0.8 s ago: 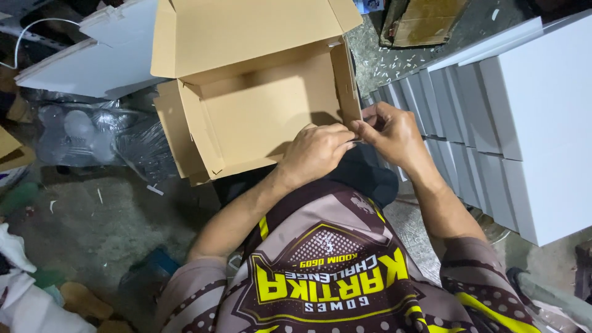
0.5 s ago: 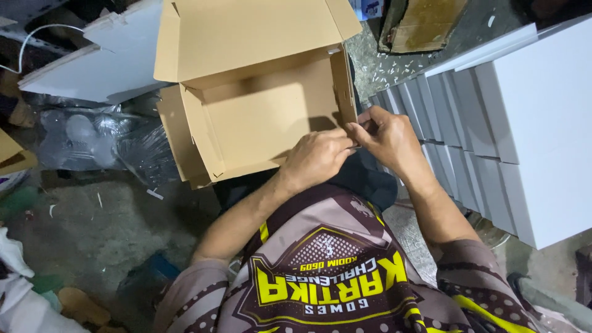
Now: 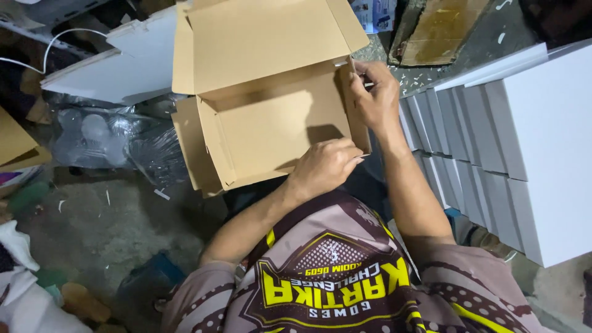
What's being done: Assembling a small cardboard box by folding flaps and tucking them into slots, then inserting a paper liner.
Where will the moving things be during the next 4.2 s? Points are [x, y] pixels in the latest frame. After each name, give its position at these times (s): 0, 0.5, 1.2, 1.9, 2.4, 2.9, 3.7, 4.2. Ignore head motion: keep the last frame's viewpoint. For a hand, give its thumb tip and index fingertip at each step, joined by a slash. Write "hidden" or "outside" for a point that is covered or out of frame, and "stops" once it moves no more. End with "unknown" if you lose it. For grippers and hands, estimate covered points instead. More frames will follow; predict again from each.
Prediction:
brown cardboard box: [273, 106] [270, 100] [272, 96] [272, 95] [271, 94] [273, 100] [283, 98] [281, 98]
left hand: [362, 160]/[363, 154] [334, 79]/[337, 79] [338, 58]/[342, 55] [335, 64]/[344, 51] [336, 65]/[340, 45] [316, 162]/[327, 155] [325, 162]/[340, 154] [323, 162]/[338, 153]
right hand: [355, 76]/[347, 66] [352, 76]/[346, 62] [354, 76]/[348, 63] [354, 75]/[350, 62] [354, 75]/[348, 63] [351, 100]/[362, 106] [365, 162]/[366, 166] [375, 152]/[376, 150]

